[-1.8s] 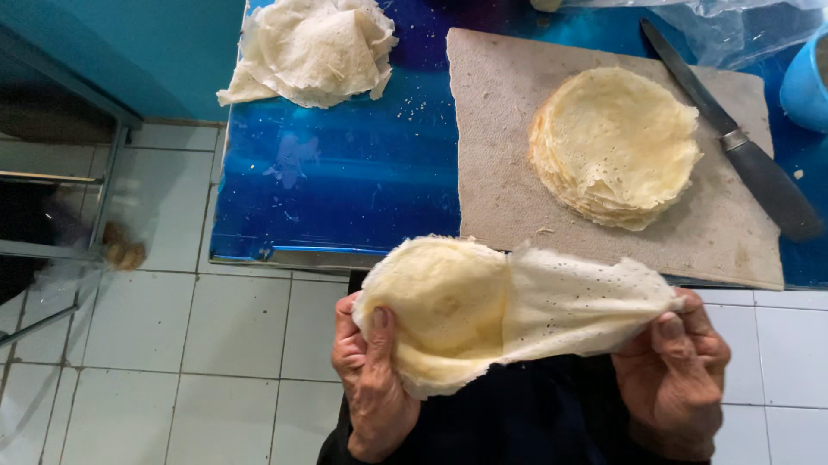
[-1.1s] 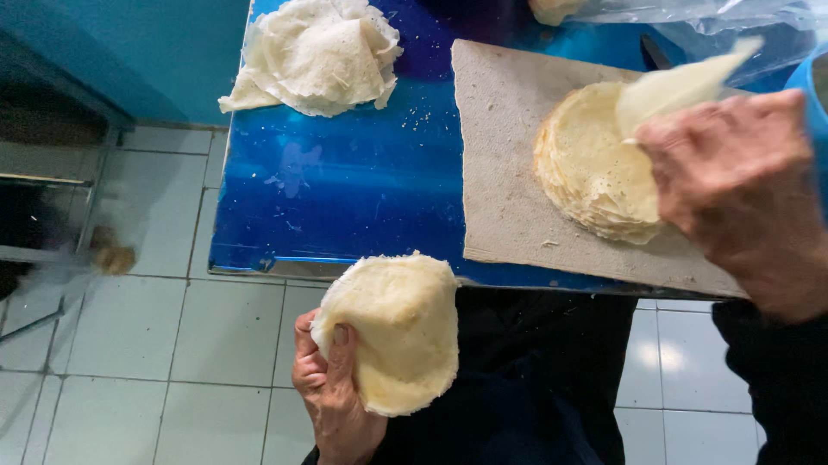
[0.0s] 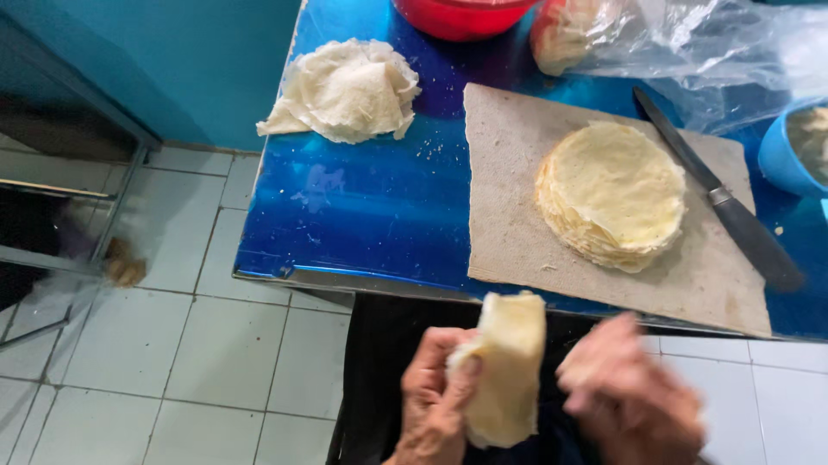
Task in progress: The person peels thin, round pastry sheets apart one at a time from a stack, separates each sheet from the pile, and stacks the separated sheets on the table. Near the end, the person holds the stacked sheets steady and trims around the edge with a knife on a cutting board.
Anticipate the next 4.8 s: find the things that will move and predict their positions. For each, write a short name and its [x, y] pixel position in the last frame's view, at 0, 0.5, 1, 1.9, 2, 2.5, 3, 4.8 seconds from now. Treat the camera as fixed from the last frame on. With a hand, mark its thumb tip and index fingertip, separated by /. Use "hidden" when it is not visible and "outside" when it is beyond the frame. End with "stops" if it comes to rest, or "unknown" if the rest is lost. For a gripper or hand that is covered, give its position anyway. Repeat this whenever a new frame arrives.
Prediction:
small bunch of thin pastry sheets: [505, 368] [554, 356] [569, 367] [566, 370] [565, 369] [558, 375] [519, 389] [387, 351]
thin round pastry sheet: hidden hidden hidden hidden hidden hidden [573, 365] [750, 185]
left hand: [475, 362]/[476, 349] [542, 415]/[551, 385] [543, 406]/[550, 380] [543, 402]/[547, 381] [551, 411]/[547, 383] [545, 402]/[535, 375] [497, 380]/[499, 369] [350, 345]/[360, 330]
right hand: [554, 391]/[565, 357] [516, 417]/[554, 377] [562, 416]/[566, 402] [569, 408]/[568, 394] [568, 410]/[570, 399] [576, 418]/[568, 386] [594, 393]/[590, 370] [698, 171]/[700, 142]

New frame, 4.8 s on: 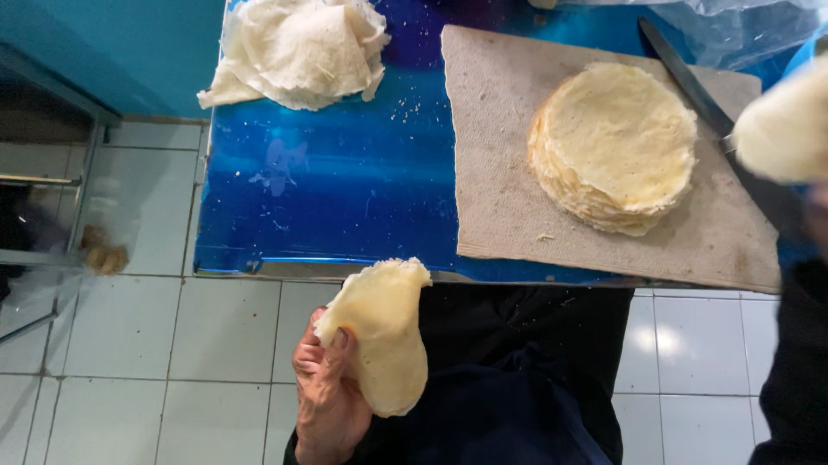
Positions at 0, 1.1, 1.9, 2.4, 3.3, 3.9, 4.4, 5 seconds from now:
small bunch of thin pastry sheets: [379, 333] [508, 323] [511, 345] [513, 330] [510, 325] [420, 349] [413, 343] [428, 343]
thin round pastry sheet: [785, 127] [616, 133] [616, 133] [616, 133] [616, 133] [616, 133] [616, 133] hidden
thin round pastry sheet: hidden hidden hidden hidden hidden [607, 352] [795, 103] [623, 122]
left hand: [340, 331]/[349, 313] [459, 352]/[496, 326] [510, 354]/[514, 322] [515, 374]/[516, 322] [486, 348]/[494, 325] [385, 347]/[406, 324] [375, 339]/[397, 319] [391, 339]/[412, 323]
right hand: [720, 112]/[725, 76] [525, 381]/[535, 343] [527, 373]/[525, 343] [528, 365]/[523, 353] [533, 336]/[532, 318] [657, 368]/[650, 347] [720, 154]/[725, 119] [612, 188]/[606, 167]

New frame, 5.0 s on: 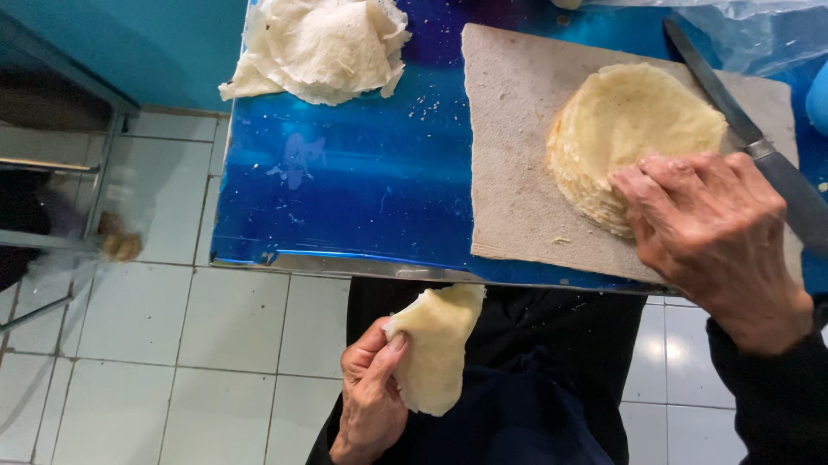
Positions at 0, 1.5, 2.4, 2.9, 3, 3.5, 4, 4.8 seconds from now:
small bunch of thin pastry sheets: [436, 344] [519, 345] [455, 348] [450, 334] [449, 333] [462, 338] [538, 335] [520, 331]
thin round pastry sheet: hidden hidden [673, 373] [701, 71] [642, 104] [644, 127] [642, 150] [642, 150]
left hand: [399, 338]/[420, 322] [512, 347]/[513, 331] [410, 307]/[418, 308] [427, 315]/[433, 323] [426, 314]/[432, 324] [443, 322]/[448, 326] [531, 364]/[543, 337] [524, 350]/[522, 341]
right hand: [631, 193]/[626, 171] [544, 360]/[544, 329] [740, 398]/[732, 379] [693, 137]/[694, 110] [652, 154]/[647, 131] [630, 206]/[631, 177] [536, 371]/[542, 346] [543, 361]/[539, 343]

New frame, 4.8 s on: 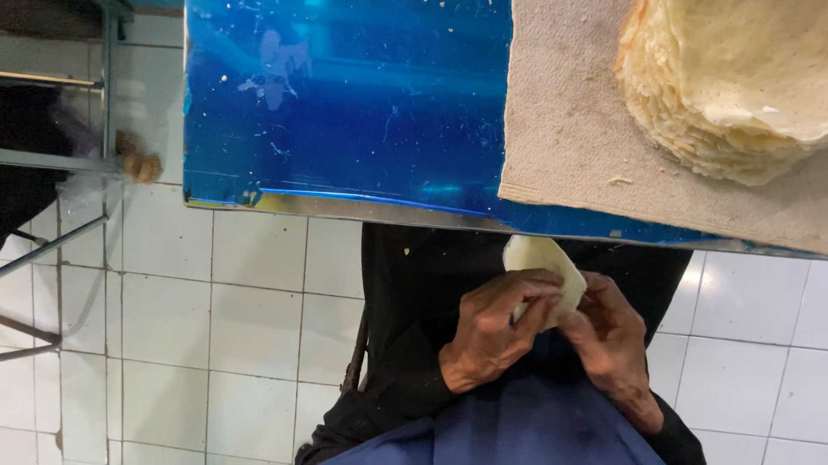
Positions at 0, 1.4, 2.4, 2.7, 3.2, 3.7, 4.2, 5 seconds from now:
small bunch of thin pastry sheets: [546, 274] [518, 282] [477, 269] [468, 264] [476, 266] [518, 300] [650, 343] outside
thin round pastry sheet: hidden [573, 285] [789, 320] outside outside [796, 6] outside outside
left hand: [548, 297]/[547, 289] [494, 270]/[506, 249] [434, 226]/[442, 239] [437, 231]/[447, 244] [455, 237]/[461, 254] [501, 276]/[503, 280] [667, 349]/[668, 319] [782, 175]/[827, 127]
right hand: [569, 306]/[566, 286] [605, 282]/[590, 270] [782, 316]/[782, 282] [786, 143]/[797, 94] [773, 85]/[764, 61] [691, 188]/[736, 106] [665, 363]/[634, 285] outside

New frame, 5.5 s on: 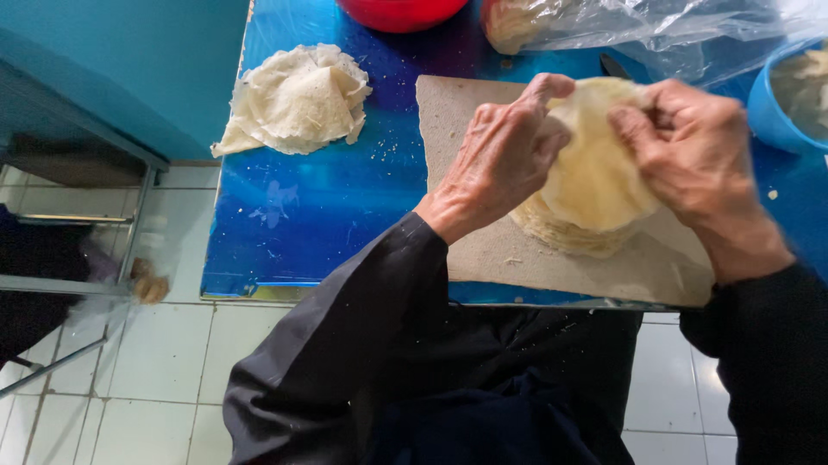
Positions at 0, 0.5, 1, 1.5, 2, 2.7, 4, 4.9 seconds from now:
small bunch of thin pastry sheets: [595, 158] [580, 163] [573, 165] hidden hidden hidden hidden hidden
tall stack of round pastry sheets: [578, 189] [578, 189] [578, 189] [578, 189] [572, 169] [574, 168] [572, 156] [552, 197]
left hand: [561, 130]/[573, 74] [544, 155]/[515, 104] [545, 167]/[503, 124] [514, 226]/[520, 102] [509, 218]/[529, 99] [516, 216]/[533, 97] [525, 191]/[518, 98] [515, 183]/[510, 94]
right hand: [618, 106]/[624, 106] [622, 128]/[647, 92] [598, 143]/[623, 92] [573, 227]/[568, 197] [567, 231]/[564, 195] [583, 209]/[572, 181] [577, 241]/[569, 208] [518, 273]/[519, 240]

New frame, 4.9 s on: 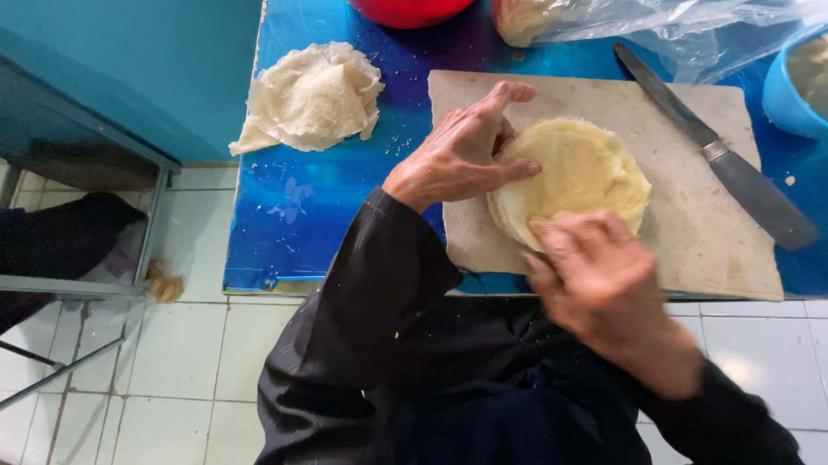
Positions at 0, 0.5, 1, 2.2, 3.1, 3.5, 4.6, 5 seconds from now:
tall stack of round pastry sheets: [569, 185] [579, 189] [603, 177] [594, 189] stops
knife with dark handle: [713, 150] [713, 150] [713, 150] [713, 150] [678, 251] [652, 250] [656, 266] [649, 262]
left hand: [533, 172]/[526, 85] [570, 172]/[600, 95] [558, 178]/[579, 63] [565, 158]/[565, 70] [562, 158]/[553, 81] [557, 161]/[540, 79] [589, 255]/[613, 215] [568, 203]/[561, 157]
right hand: [538, 258]/[539, 226] [601, 188]/[604, 109] [635, 142]/[631, 129] [708, 163]/[758, 119] [678, 302]/[693, 242] [649, 305]/[662, 242] [653, 321]/[662, 259] [644, 321]/[653, 263]

